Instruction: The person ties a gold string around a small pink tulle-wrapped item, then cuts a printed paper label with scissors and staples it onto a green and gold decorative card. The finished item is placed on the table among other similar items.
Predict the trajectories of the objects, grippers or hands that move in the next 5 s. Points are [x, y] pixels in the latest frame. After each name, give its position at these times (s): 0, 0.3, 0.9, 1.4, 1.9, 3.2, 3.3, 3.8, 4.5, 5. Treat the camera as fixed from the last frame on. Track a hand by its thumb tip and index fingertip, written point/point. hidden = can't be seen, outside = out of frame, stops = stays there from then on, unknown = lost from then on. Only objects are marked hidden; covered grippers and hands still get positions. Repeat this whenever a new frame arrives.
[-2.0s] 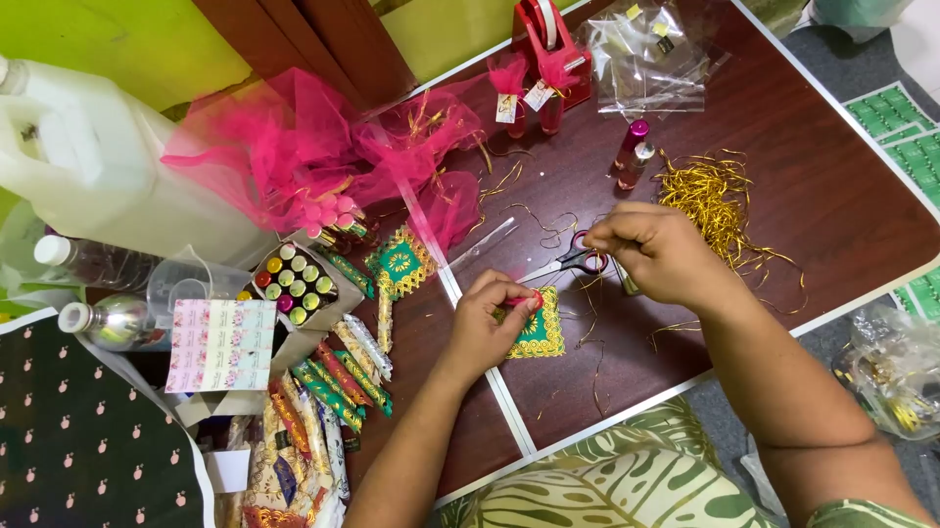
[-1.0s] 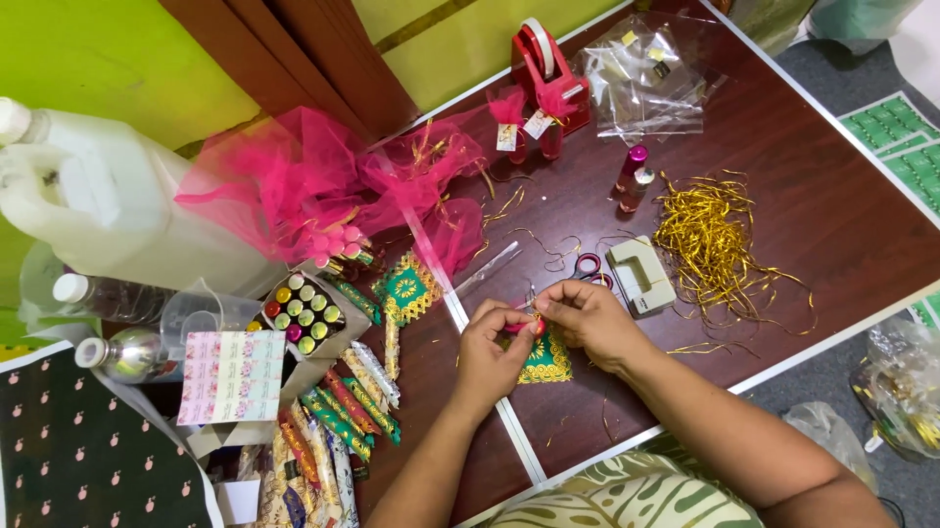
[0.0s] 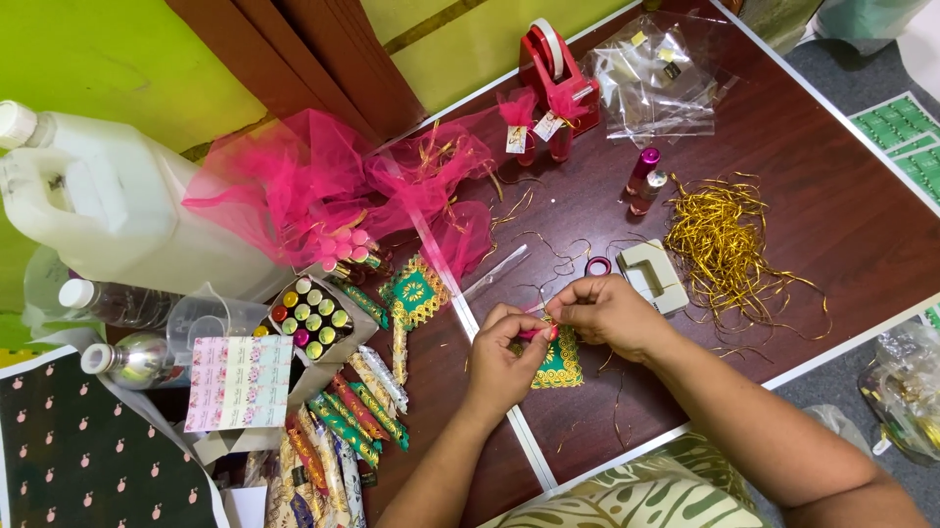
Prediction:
left hand: [548, 333]/[547, 328] [548, 333]/[547, 329] [546, 331]/[546, 328] [546, 334]/[545, 329] [547, 332]/[542, 336] [542, 331]/[546, 327] [543, 331]/[544, 329] [544, 337]/[546, 332] [539, 332]/[536, 328] [543, 337]/[537, 288]
right hand: [552, 317]/[548, 313] [546, 318]/[546, 311] [555, 319]/[550, 311] [557, 320]/[553, 310] [560, 317]/[559, 318] [558, 332]/[554, 329] [558, 334]/[553, 335] [556, 321]/[562, 323] [556, 321]/[556, 316] [555, 323]/[554, 321]

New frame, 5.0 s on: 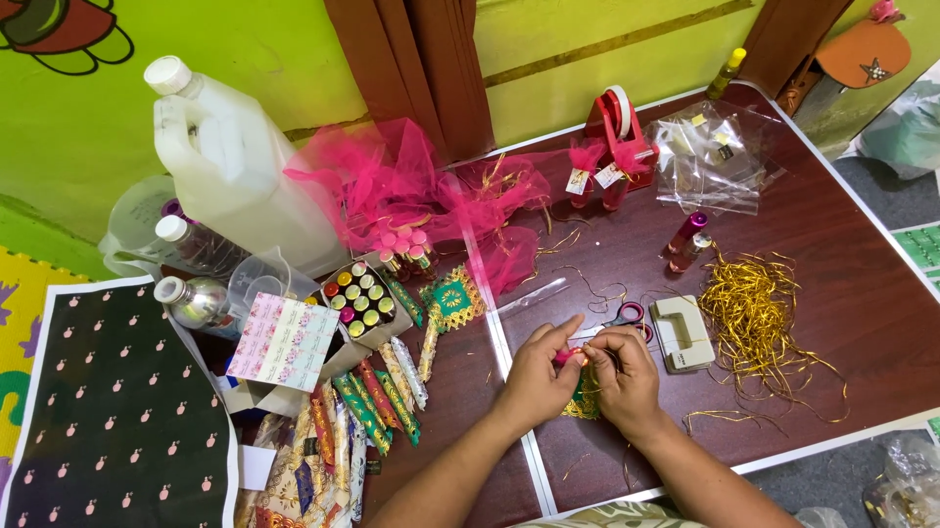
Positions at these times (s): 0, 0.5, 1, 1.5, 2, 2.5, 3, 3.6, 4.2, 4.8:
left hand: [580, 357]/[581, 312] [579, 356]/[587, 345] [582, 359]/[583, 323] [582, 359]/[594, 340] [583, 362]/[579, 340] [586, 363]/[594, 340] [586, 367]/[578, 329] [590, 365]/[592, 347] [587, 365]/[595, 341] [585, 366]/[559, 303]

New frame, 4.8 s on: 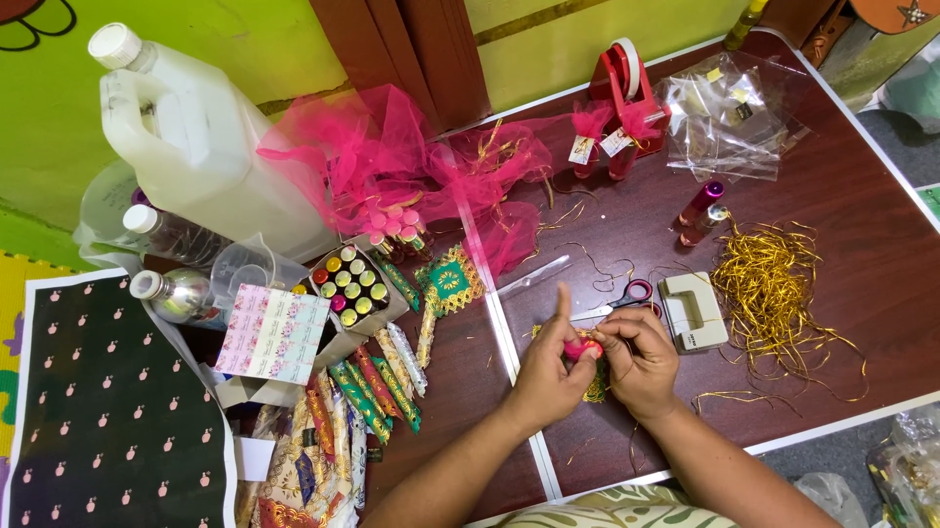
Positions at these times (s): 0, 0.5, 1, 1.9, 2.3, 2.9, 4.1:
left hand: [589, 353]/[561, 286] [592, 341]/[595, 329] [580, 328]/[588, 327] [580, 320]/[598, 311] [582, 325]/[590, 326] [581, 325]/[582, 332] [545, 317]/[547, 317]
right hand: [600, 328]/[598, 329] [600, 326]/[600, 328] [599, 327]/[601, 331] [597, 329]/[597, 334] [596, 330]/[593, 334] [597, 330]/[594, 335] [603, 350]/[604, 357]

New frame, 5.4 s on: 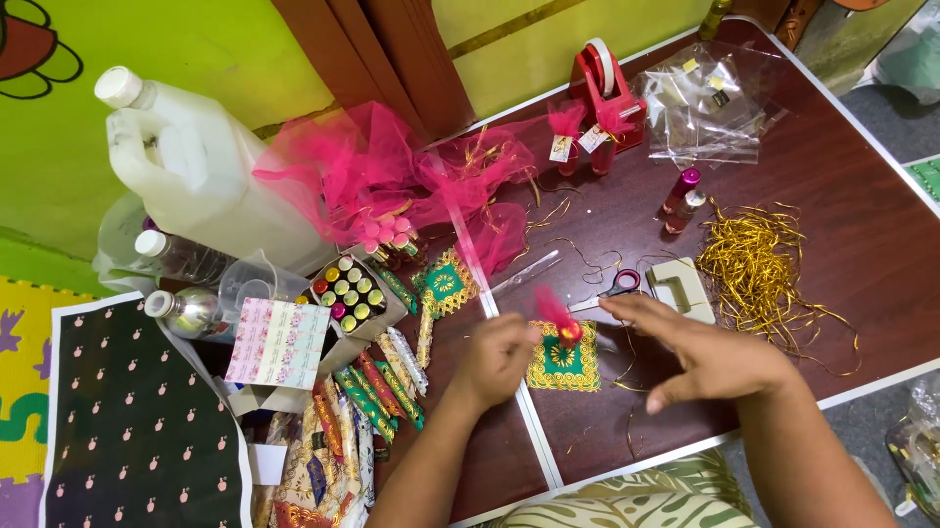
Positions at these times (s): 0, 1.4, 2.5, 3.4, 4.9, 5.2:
gold string: [567, 334] [565, 338] [570, 341] [572, 342] [577, 349] [578, 351]
left hand: [535, 336]/[531, 355] [567, 340]/[560, 335] [574, 351]/[560, 350] [548, 335]/[546, 347] [541, 335]/[531, 339] [567, 358]/[554, 322]
right hand: [644, 413]/[602, 305] [571, 338]/[573, 331] [579, 339]/[573, 326] [607, 333]/[598, 341] [600, 352]/[588, 350] [590, 353]/[579, 349]

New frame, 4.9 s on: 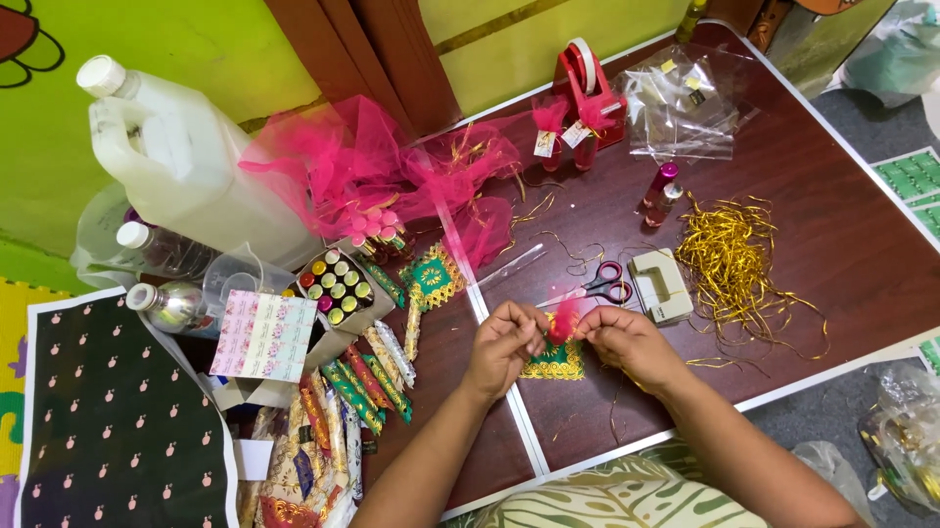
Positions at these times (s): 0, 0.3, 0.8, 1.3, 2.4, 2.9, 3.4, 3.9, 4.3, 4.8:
gold string: [567, 336] [569, 338] [563, 337] [563, 347] [574, 360] [574, 386] [575, 389] [592, 399] [589, 349] [551, 353]
left hand: [532, 322]/[522, 327] [557, 344]/[544, 310] [562, 334]/[554, 314] [560, 334]/[550, 328] [524, 353]/[526, 322] [556, 388]/[553, 359] [570, 397]/[560, 371] [572, 423]/[571, 412] [539, 353]/[559, 314] [567, 335]/[566, 323]
right hand: [590, 338]/[578, 337] [580, 340]/[569, 336] [561, 333]/[563, 321] [564, 340]/[561, 330] [598, 359]/[585, 332] [588, 377]/[574, 355] [585, 396]/[579, 361] [600, 406]/[608, 418] [597, 358]/[610, 296] [567, 356]/[567, 372]

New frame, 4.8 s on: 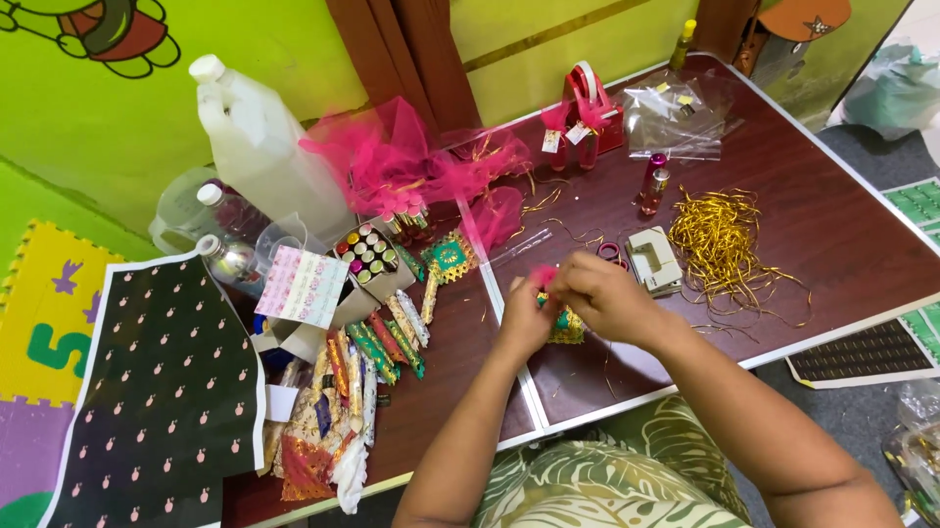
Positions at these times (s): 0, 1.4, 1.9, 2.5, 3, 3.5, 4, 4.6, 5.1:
small bottle wrapped in pink tulle: [545, 285] [541, 272] [544, 274] [546, 277] [549, 273] [521, 272] [464, 268] stops
left hand: [562, 291]/[561, 283] [555, 287]/[542, 279] [554, 294]/[537, 278] [528, 280]/[537, 281] [522, 277]/[528, 280] [546, 289]/[529, 286] [486, 277]/[463, 271] [525, 281]/[487, 267] [572, 318]/[564, 306]
right hand: [556, 287]/[556, 300] [561, 293]/[550, 261] [565, 275]/[559, 281] [574, 275]/[562, 274] [576, 265]/[561, 267] [567, 267]/[553, 251] [562, 278]/[557, 272] [577, 266]/[567, 259] [612, 235]/[601, 231]

